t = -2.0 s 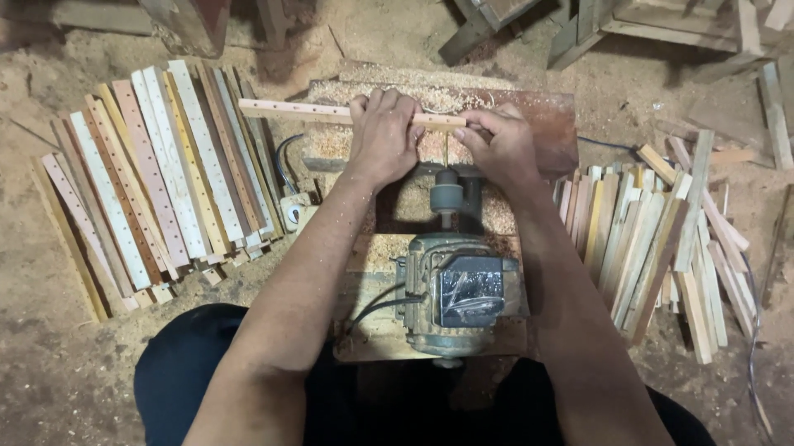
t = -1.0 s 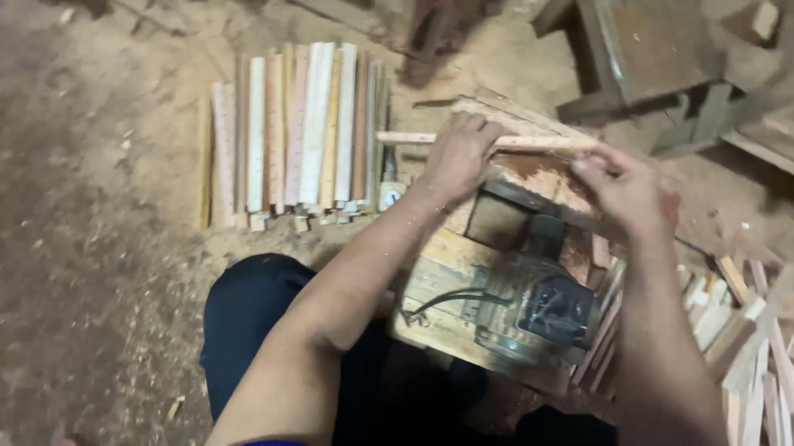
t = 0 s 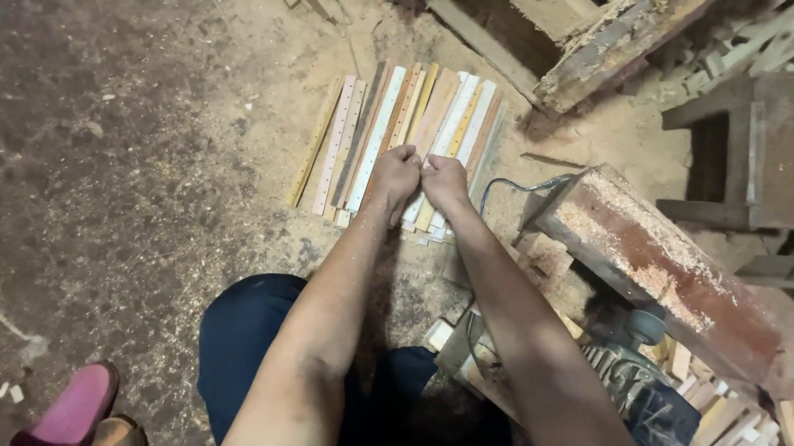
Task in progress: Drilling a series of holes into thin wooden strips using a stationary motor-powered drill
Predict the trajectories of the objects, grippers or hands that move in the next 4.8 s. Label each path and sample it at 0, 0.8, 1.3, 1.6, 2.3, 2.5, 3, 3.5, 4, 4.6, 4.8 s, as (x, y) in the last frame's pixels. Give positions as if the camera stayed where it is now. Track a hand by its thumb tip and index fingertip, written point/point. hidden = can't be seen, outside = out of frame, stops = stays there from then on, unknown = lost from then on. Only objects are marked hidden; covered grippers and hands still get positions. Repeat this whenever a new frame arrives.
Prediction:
pale blue-gray wooden strip: hidden hidden outside (678, 434) outside outside outside outside (787, 330) (781, 333) (792, 325)
left hand: (417, 159)/(416, 151) (700, 305)/(708, 270) outside outside/(678, 434) outside (783, 412)/(788, 371) (696, 306)/(705, 299) (666, 271)/(682, 261) (652, 260)/(664, 257) (647, 261)/(660, 254) (665, 248)/(661, 250)
right hand: (425, 167)/(428, 157) (680, 309)/(678, 278) (687, 426)/(690, 410) (638, 425)/(622, 416) outside outside outside/(789, 389) (692, 307)/(718, 294) (694, 299)/(714, 291) (696, 302)/(729, 291) (731, 297)/(751, 297)

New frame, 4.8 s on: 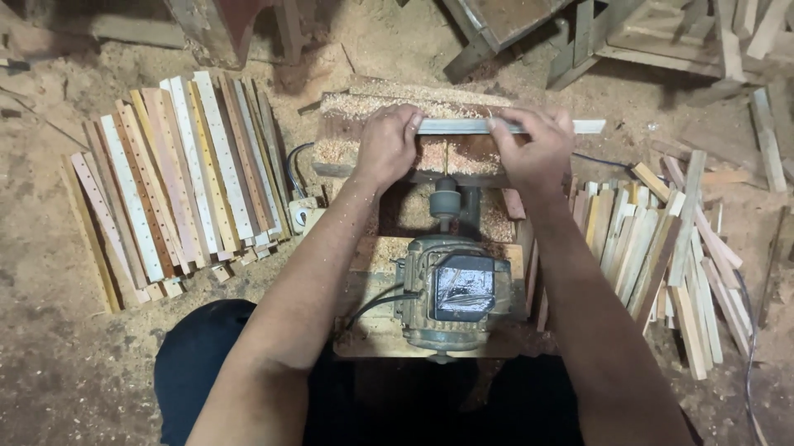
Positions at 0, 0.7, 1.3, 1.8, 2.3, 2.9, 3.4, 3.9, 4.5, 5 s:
pale blue-gray wooden strip: (502, 126) (487, 137) (520, 140) (525, 143) (526, 142) (526, 144) (510, 138) (512, 140) (495, 137) (494, 138)
left hand: (420, 119)/(424, 121) (400, 127)/(390, 91) (428, 142)/(435, 127) (433, 143)/(433, 129) (434, 143)/(434, 131) (430, 141)/(435, 135) (425, 141)/(426, 122) (430, 143)/(424, 130) (428, 143)/(427, 123) (427, 142)/(424, 132)
right hand: (492, 124)/(501, 114) (507, 144)/(491, 129) (463, 150)/(479, 125) (467, 150)/(482, 130) (471, 148)/(482, 131) (470, 147)/(483, 136) (476, 148)/(493, 127) (475, 147)/(490, 130) (474, 148)/(491, 126) (469, 148)/(483, 130)

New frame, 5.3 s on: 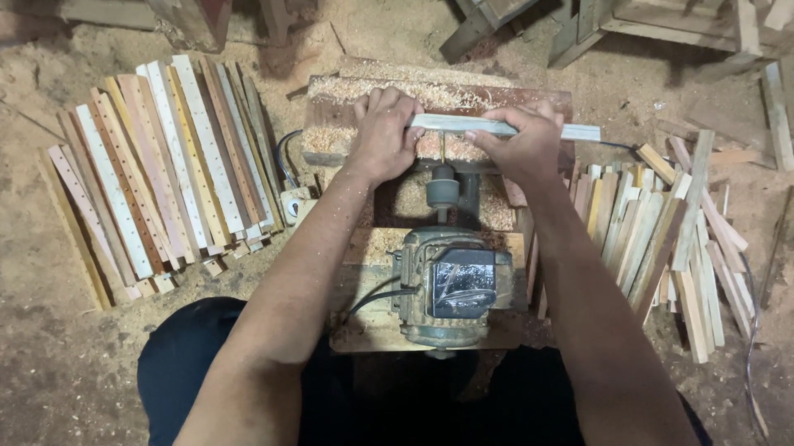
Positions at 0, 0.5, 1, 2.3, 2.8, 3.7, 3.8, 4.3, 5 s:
pale blue-gray wooden strip: (494, 126) (476, 121) (474, 123) (456, 118) (445, 119) (428, 117) (428, 119) (422, 118) (407, 115)
right hand: (468, 137)/(483, 115) (464, 137)/(481, 113) (463, 137)/(482, 116) (477, 125)/(492, 101) (467, 135)/(487, 108) (463, 136)/(480, 110) stops

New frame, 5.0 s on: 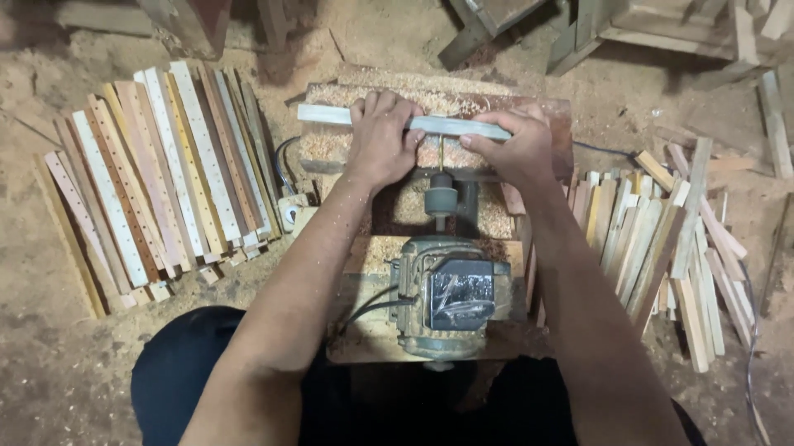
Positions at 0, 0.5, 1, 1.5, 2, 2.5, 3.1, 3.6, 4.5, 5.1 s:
pale blue-gray wooden strip: (406, 121) (403, 123) (387, 119) (384, 121) (383, 122) (367, 117) (364, 119) (356, 115) (347, 121) (391, 114)
left hand: (424, 134)/(419, 121) (422, 135)/(415, 122) (423, 135)/(420, 116) (424, 135)/(417, 122) (422, 137)/(417, 123) (421, 133)/(416, 119) (421, 135)/(414, 122) (416, 128)/(417, 117) (420, 137)/(414, 124) (385, 130)/(374, 106)
right hand: (462, 142)/(474, 118) (462, 140)/(472, 119) (459, 145)/(470, 124) (460, 141)/(470, 121) (460, 144)/(469, 123) (461, 141)/(470, 118) (459, 140)/(465, 119) (462, 137)/(465, 118) (455, 143)/(457, 123) (487, 136)/(485, 123)

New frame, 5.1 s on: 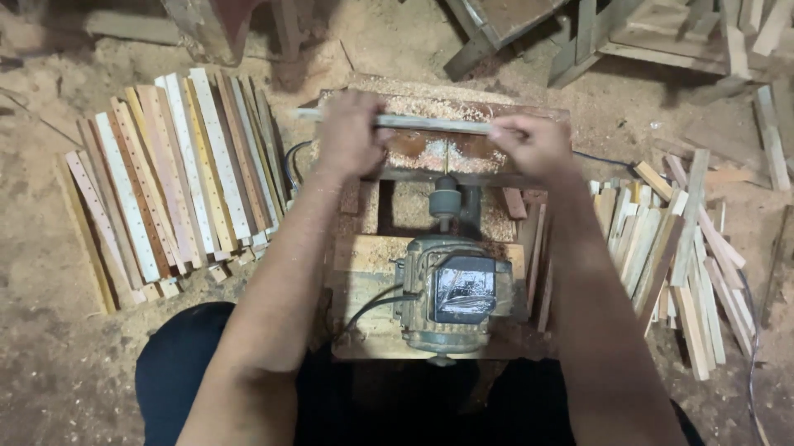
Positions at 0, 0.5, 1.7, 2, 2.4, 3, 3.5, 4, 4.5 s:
pale blue-gray wooden strip: (399, 121) (485, 132) (530, 139) (530, 143) (517, 142) (510, 135) (503, 141) (497, 139) (487, 138)
left hand: (392, 137)/(383, 113) (410, 137)/(410, 128) (434, 141)/(434, 131) (433, 145)/(435, 136) (428, 143)/(423, 139) (422, 138)/(419, 135) (426, 143)/(420, 136) (430, 139)/(432, 133) (427, 143)/(420, 136)
right hand: (491, 143)/(489, 131) (485, 144)/(487, 127) (470, 148)/(484, 134) (468, 150)/(482, 136) (456, 152)/(466, 136) (471, 140)/(481, 116) (469, 145)/(482, 124) (474, 147)/(483, 131) (466, 149)/(480, 133)

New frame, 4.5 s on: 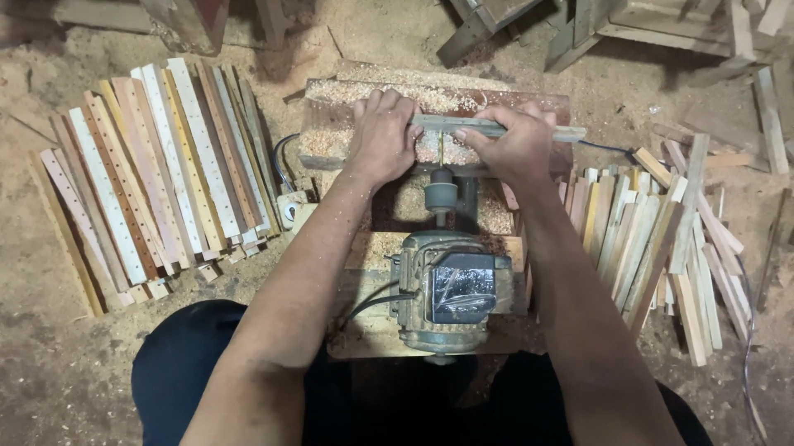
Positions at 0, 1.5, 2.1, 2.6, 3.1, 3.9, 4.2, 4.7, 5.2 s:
pale blue-gray wooden strip: (481, 126) (445, 120) (439, 126) (421, 119) (421, 122) (401, 121) (387, 115) (384, 120) (367, 116)

